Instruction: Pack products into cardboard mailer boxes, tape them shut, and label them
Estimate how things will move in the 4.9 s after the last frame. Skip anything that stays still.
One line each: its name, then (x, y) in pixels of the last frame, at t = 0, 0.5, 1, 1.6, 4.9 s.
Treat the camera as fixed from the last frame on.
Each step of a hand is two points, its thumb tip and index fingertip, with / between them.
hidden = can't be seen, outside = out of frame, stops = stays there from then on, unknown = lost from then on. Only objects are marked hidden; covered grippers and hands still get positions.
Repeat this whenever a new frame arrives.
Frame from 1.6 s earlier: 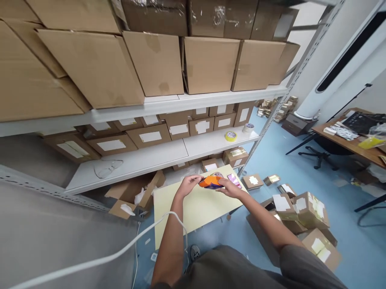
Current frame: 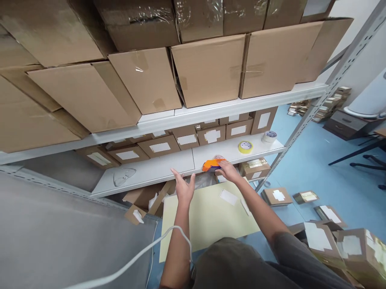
orange and blue tape dispenser: (212, 165) (213, 156) stops
left hand: (194, 173)/(175, 165) (194, 186)/(183, 176) (180, 210)/(178, 203) outside (197, 216)/(200, 206)
right hand: (214, 170)/(213, 166) (216, 159)/(213, 154) (199, 182)/(196, 179) outside (201, 219)/(202, 205)

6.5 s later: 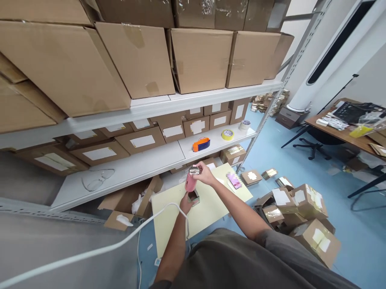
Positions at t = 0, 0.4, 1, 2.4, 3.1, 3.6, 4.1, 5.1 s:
pink bottle with metal lid: (192, 179) (197, 181) (194, 175) (190, 185) (195, 195) (195, 195) hidden hidden
left hand: (198, 201)/(193, 189) (201, 184)/(190, 173) (198, 171)/(186, 158) (189, 184)/(184, 174) (198, 199)/(192, 191) (193, 193)/(191, 188) (195, 202)/(192, 196) (195, 200)/(196, 198)
right hand: (193, 177)/(196, 170) (193, 174)/(199, 169) (195, 191)/(196, 165) (200, 200)/(198, 180) (196, 201)/(195, 191) (196, 199)/(193, 189) (198, 197)/(197, 192) (198, 197)/(198, 193)

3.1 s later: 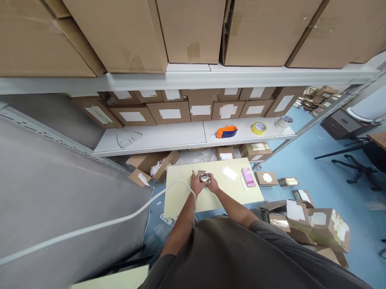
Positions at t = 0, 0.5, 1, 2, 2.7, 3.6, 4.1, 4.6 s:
small green and white product box: (204, 181) (203, 180) (203, 181) (204, 179) (206, 179) (174, 170) stops
left hand: (206, 183)/(203, 174) (203, 176)/(202, 171) (203, 184)/(202, 178) (203, 183)/(205, 181) (204, 184)/(207, 183) (173, 170)/(170, 166) (203, 162)/(203, 156) unknown
right hand: (204, 184)/(206, 174) (204, 182)/(204, 172) (207, 182)/(207, 176) (207, 181)/(208, 177) (205, 180)/(206, 177) (179, 172)/(182, 168) (219, 159)/(218, 155) (226, 135)/(223, 127)

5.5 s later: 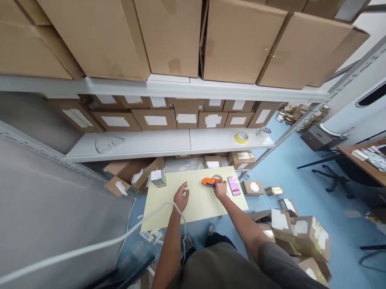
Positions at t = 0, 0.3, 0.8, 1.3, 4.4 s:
orange and blue tape dispenser: (212, 181) (215, 198) stops
left hand: (188, 192)/(188, 184) (186, 200)/(186, 194) (181, 218)/(179, 212) outside unknown
right hand: (215, 188)/(213, 186) (218, 202)/(217, 200) (211, 198)/(210, 194) (156, 273)/(149, 263) unknown

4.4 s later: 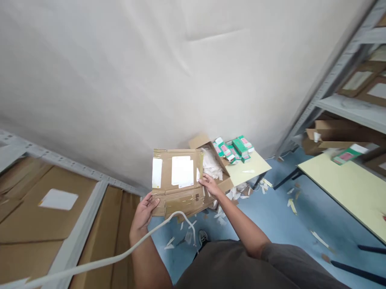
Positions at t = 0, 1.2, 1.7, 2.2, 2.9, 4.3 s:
cardboard mailer box with white patches: (179, 181) (359, 162) outside outside outside (378, 162)
left hand: (160, 199)/(158, 192) (321, 159)/(321, 158) (377, 176)/(373, 173) (381, 161)/(366, 154) (372, 154)/(367, 151) unknown
right hand: (198, 180)/(197, 177) (365, 191)/(371, 189) (362, 194)/(371, 187) outside (385, 187)/(383, 186) (378, 180)/(385, 187)

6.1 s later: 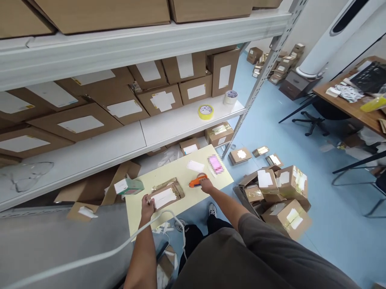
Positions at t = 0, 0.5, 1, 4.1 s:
orange and blue tape dispenser: (198, 181) (188, 183) (165, 202) (184, 189)
right hand: (200, 189)/(197, 183) (190, 187)/(189, 182) (163, 208)/(168, 202) (184, 193)/(187, 188)

